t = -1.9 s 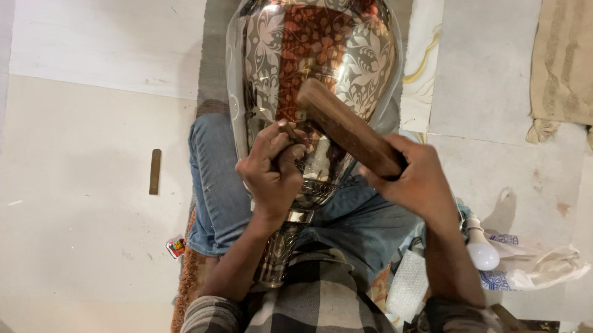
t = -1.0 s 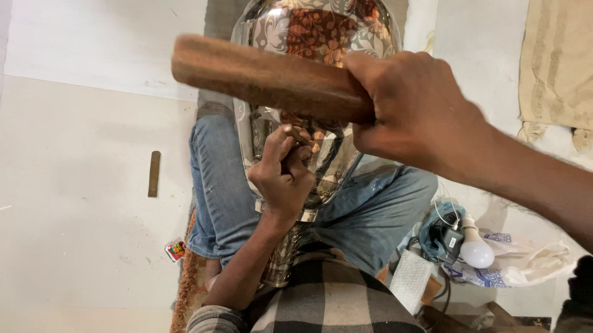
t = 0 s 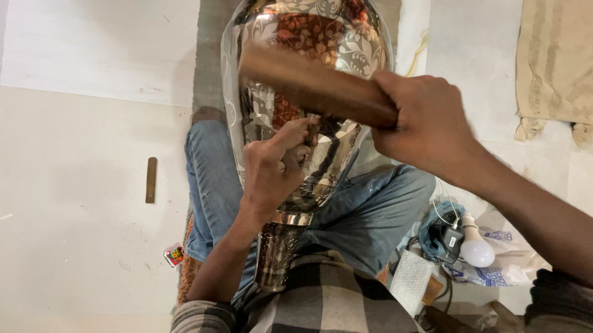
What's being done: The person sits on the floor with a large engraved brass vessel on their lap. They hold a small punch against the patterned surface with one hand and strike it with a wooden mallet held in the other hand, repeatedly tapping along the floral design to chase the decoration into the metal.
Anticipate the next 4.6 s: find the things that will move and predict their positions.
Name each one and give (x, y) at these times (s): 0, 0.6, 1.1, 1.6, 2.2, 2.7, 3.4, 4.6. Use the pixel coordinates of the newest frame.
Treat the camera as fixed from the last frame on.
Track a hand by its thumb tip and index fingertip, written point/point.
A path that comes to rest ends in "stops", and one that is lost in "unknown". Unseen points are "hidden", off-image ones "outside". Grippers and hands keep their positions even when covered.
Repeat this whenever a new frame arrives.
wooden mallet stick: (326, 89) (318, 63) (372, 109) (400, 125) (378, 114) (387, 128) (370, 181) (378, 125)
small metal punch: (312, 130) (302, 133) (294, 118) (319, 129) (316, 129) (319, 131) (325, 156) (300, 136)
left hand: (286, 144)/(305, 121) (291, 146)/(295, 125) (294, 131)/(293, 104) (283, 131)/(319, 120) (281, 134)/(314, 123) (286, 132)/(321, 123) (299, 146)/(337, 147) (295, 141)/(299, 124)
right hand: (375, 132)/(372, 105) (370, 114)/(357, 86) (356, 155)/(363, 143) (374, 166)/(381, 155) (385, 147)/(394, 139) (380, 167)/(385, 155) (368, 196)/(376, 190) (368, 165)/(378, 156)

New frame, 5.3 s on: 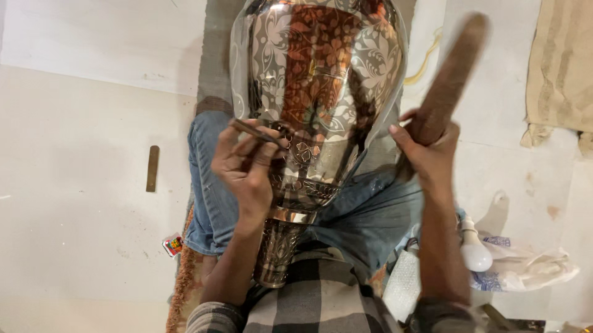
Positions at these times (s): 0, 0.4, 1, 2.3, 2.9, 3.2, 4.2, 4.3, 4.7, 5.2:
wooden mallet stick: (443, 97) (382, 208) (380, 131) (360, 121) (381, 140) (390, 182) (369, 140) (355, 108) (329, 126) (347, 130)
small metal punch: (258, 134) (324, 132) (341, 138) (342, 146) (356, 154) (370, 169) (334, 160) (333, 146) (331, 161) (333, 159)
left hand: (268, 137)/(263, 127) (328, 148)/(325, 126) (326, 149)/(339, 126) (328, 160)/(339, 138) (336, 169)/(364, 139) (328, 161)/(368, 157) (322, 168)/(335, 131) (321, 169)/(327, 131) (316, 169)/(319, 152) (325, 170)/(335, 143)
right hand: (389, 124)/(399, 117) (364, 206)/(371, 197) (396, 170)/(404, 152) (410, 139)/(408, 127) (409, 178)/(412, 161) (381, 208)/(389, 204) (423, 165)/(426, 151) (413, 146)/(423, 129) (392, 142)/(397, 129) (401, 165)/(402, 147)

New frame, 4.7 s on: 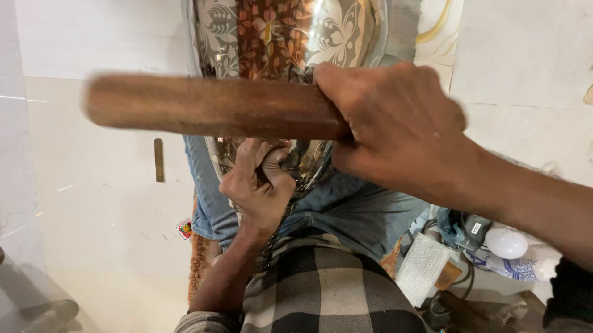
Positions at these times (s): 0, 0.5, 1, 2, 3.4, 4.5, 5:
wooden mallet stick: (246, 109) (296, 108) (393, 126) (364, 162) (308, 73) (380, 188) (424, 98)
small metal punch: (284, 146) (286, 143) (328, 145) (309, 133) (291, 141) (312, 145) (312, 145)
left hand: (268, 157)/(266, 137) (280, 156)/(285, 124) (289, 157)/(326, 130) (273, 160)/(303, 120) (277, 169)/(285, 131) (276, 157)/(313, 133) (275, 168)/(305, 134)
right hand: (335, 121)/(336, 103) (369, 145)/(366, 122) (384, 173)/(390, 165) (348, 197)/(358, 191) (363, 144)/(365, 128) (349, 218)/(359, 218) (378, 166)/(386, 153)

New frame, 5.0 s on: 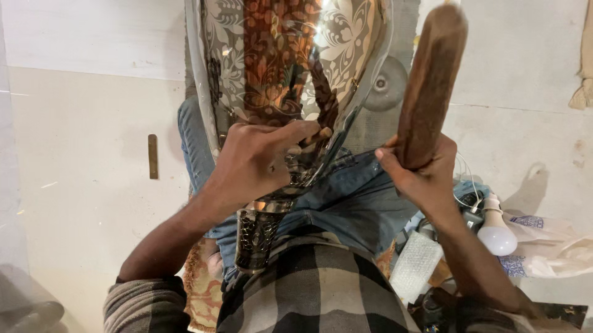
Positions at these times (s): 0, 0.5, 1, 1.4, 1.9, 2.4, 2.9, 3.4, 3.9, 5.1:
wooden mallet stick: (429, 93) (318, 124) (321, 113) (356, 135) (368, 162) (385, 124) (308, 124) (327, 118) (360, 125) (408, 174)
small metal punch: (317, 138) (281, 151) (291, 143) (313, 146) (293, 123) (305, 138) (297, 140) (290, 143) (295, 152) (332, 148)
left hand: (279, 161)/(310, 127) (275, 170)/(278, 138) (279, 167)/(292, 126) (274, 159)/(305, 137) (291, 142)/(295, 114) (285, 150)/(299, 124) (282, 166)/(280, 145) (289, 143)/(286, 126) (285, 152)/(294, 133) (290, 164)/(329, 137)
right hand: (381, 160)/(389, 148) (374, 153)/(371, 135) (375, 163)/(375, 138) (380, 178)/(388, 161) (351, 196)/(364, 175) (398, 170)/(416, 129) (389, 154)/(343, 121) (395, 151)/(372, 109) (393, 135)/(372, 110) (385, 214)/(407, 178)

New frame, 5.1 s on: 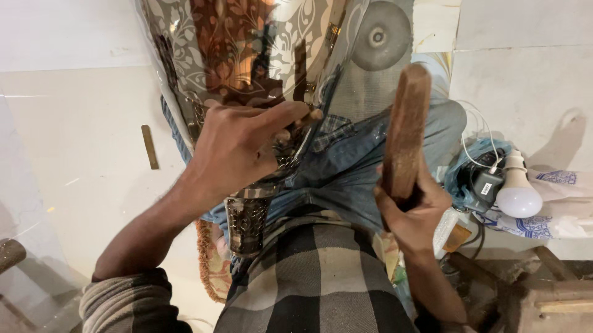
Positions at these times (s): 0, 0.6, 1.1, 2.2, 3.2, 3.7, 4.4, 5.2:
wooden mallet stick: (405, 139) (309, 85) (296, 97) (355, 118) (367, 175) (394, 127) (363, 130) (320, 90)
small metal punch: (308, 118) (262, 126) (257, 126) (277, 134) (324, 149) (302, 125) (264, 136) (273, 130)
left hand: (262, 142)/(301, 106) (254, 142)/(254, 114) (252, 129)/(252, 113) (266, 145)/(287, 104) (287, 138)/(320, 141) (267, 146)/(296, 112) (255, 143)/(255, 123) (265, 154)/(264, 133)
right hand: (381, 186)/(404, 144) (389, 132)/(364, 83) (371, 134)/(323, 74) (406, 150)/(393, 94) (355, 209)/(375, 177) (394, 180)/(404, 134) (414, 151)/(375, 109) (402, 128)/(372, 113)

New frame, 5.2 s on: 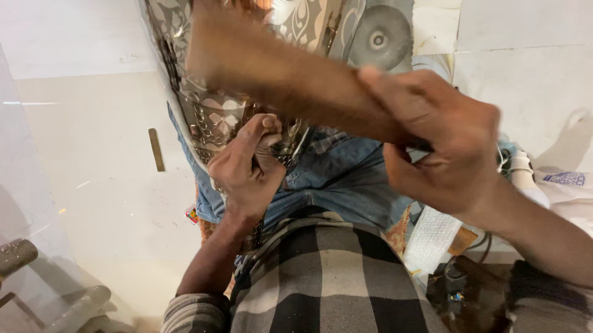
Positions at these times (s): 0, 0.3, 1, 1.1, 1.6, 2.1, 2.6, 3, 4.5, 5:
wooden mallet stick: (310, 85) (351, 109) (365, 174) (412, 186) (388, 145) (336, 137) (323, 134) (296, 128) (381, 172) (338, 153)
small metal punch: (270, 127) (277, 130) (320, 141) (323, 146) (301, 129) (271, 147) (268, 145) hidden (228, 126) (261, 125)
left hand: (262, 150)/(260, 129) (274, 150)/(276, 116) (283, 138)/(325, 132) (282, 140)/(330, 135) (269, 148)/(293, 124) (267, 159)/(271, 135) (268, 149)/(261, 132) (270, 155)/(268, 152) (242, 134)/(224, 116) (242, 146)/(249, 114)
right hand: (391, 123)/(358, 106) (405, 125)/(381, 86) (370, 208)/(389, 174) (367, 208)/(388, 186) (378, 190)/(401, 148) (396, 174)/(383, 131) (379, 176)/(362, 130) (386, 147)/(366, 136) (364, 204)/(379, 164) (333, 194)/(344, 157)

